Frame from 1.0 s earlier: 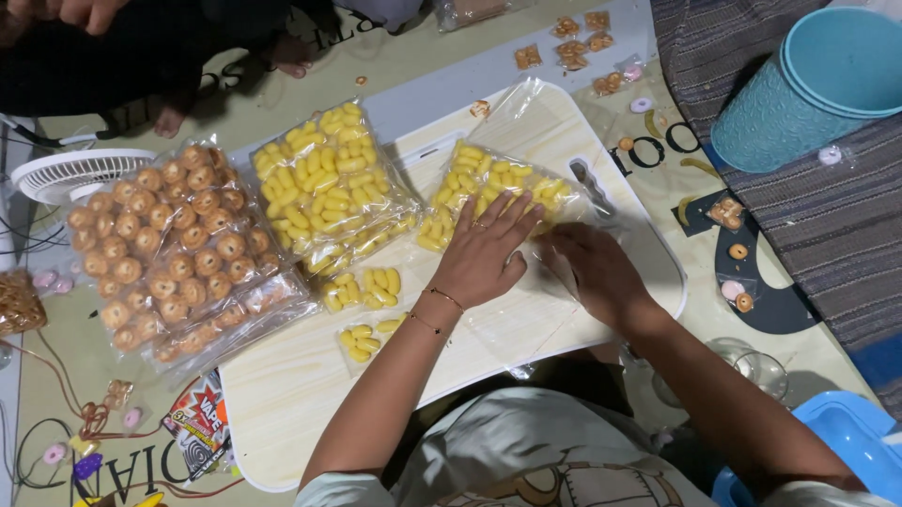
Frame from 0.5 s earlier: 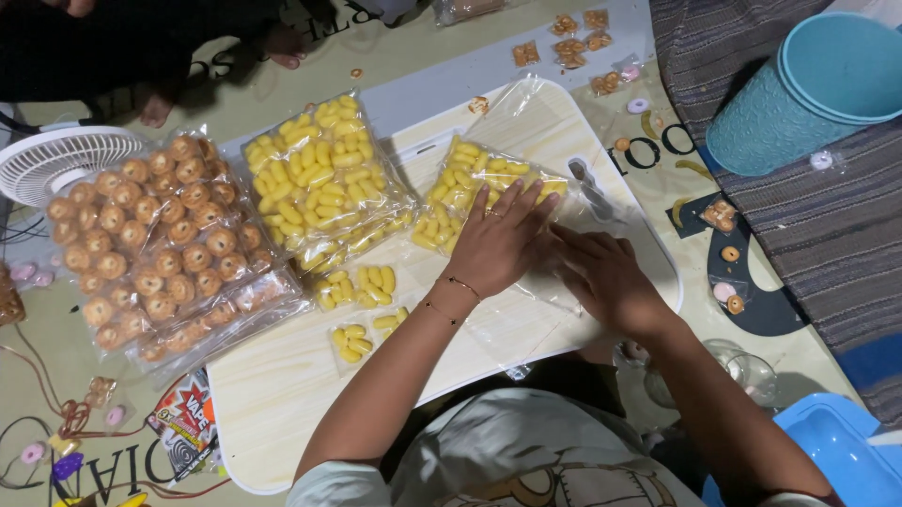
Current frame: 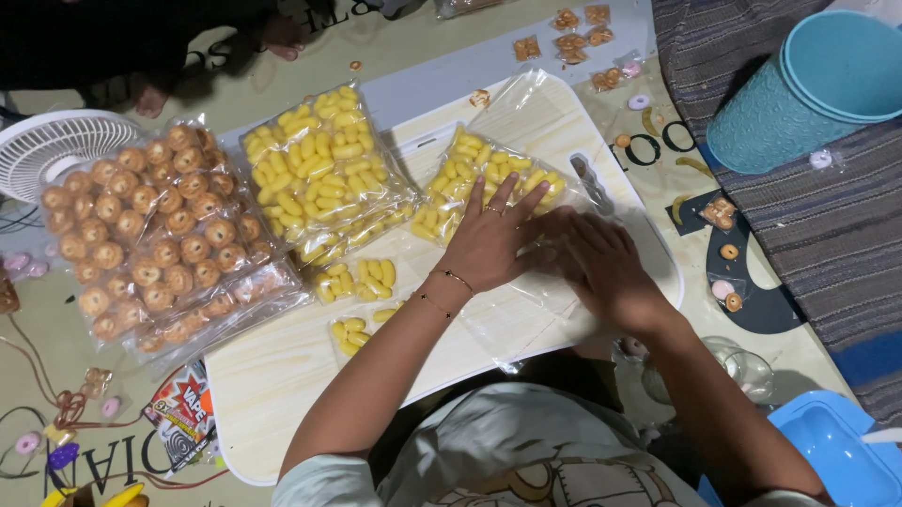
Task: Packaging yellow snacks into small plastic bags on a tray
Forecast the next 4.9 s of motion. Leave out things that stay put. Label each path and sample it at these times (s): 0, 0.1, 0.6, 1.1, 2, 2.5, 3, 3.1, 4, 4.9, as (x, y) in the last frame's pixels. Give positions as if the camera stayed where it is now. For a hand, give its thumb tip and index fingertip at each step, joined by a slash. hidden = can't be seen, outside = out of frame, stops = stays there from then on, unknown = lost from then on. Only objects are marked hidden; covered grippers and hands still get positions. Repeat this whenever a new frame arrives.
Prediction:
small packet of yellow snacks: (375, 277) (375, 277) (375, 277) (375, 277) (502, 303) (676, 265) (555, 275) (555, 275) hidden hidden
large clear bag partly filled with yellow snack packets: (502, 194) (501, 196) (485, 209) (485, 209) (485, 209) (496, 204) stops
left hand: (554, 256)/(558, 216) (553, 257)/(561, 210) (320, 355)/(327, 329) (355, 316)/(342, 286) (505, 321)/(476, 282) (569, 273)/(550, 221) (554, 260)/(547, 211) (525, 239)/(524, 196) (531, 251)/(534, 214) (537, 251)/(546, 211)
right hand: (566, 273)/(560, 234) (587, 279)/(576, 238) (661, 263)/(653, 253) (500, 346)/(487, 336) (540, 323)/(546, 283) (714, 267)/(722, 254) (600, 270)/(598, 254) (594, 273)/(598, 251) (549, 267)/(551, 262) (577, 277)/(552, 235)

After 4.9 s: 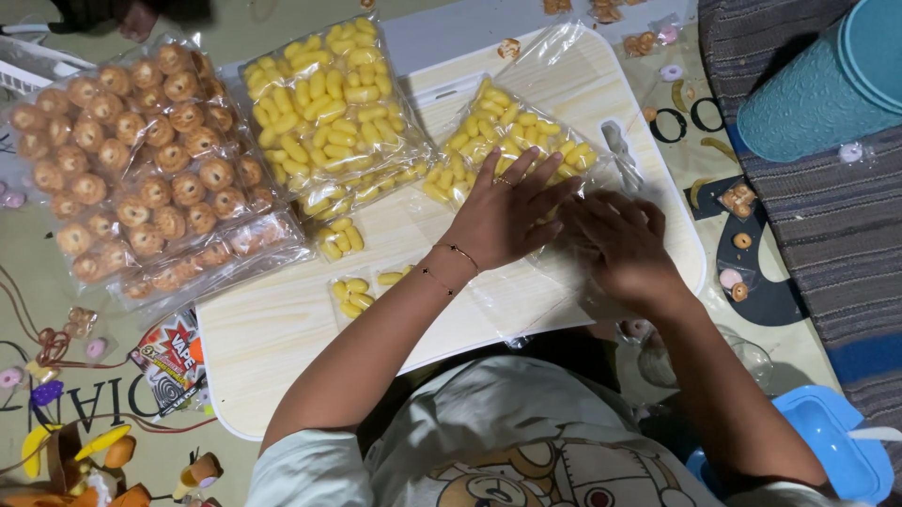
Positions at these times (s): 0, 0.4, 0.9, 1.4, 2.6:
small packet of yellow snacks: (340, 239) (340, 239) (340, 239) hidden (583, 291)
left hand: (558, 225)/(572, 183) (533, 307)/(541, 257) (319, 303)/(315, 280) (351, 264)/(342, 227) (589, 302)/(577, 283)
right hand: (594, 256)/(573, 209) (671, 262)/(662, 251) (646, 258)/(627, 275) (630, 266)/(614, 275) (620, 316)/(619, 276)

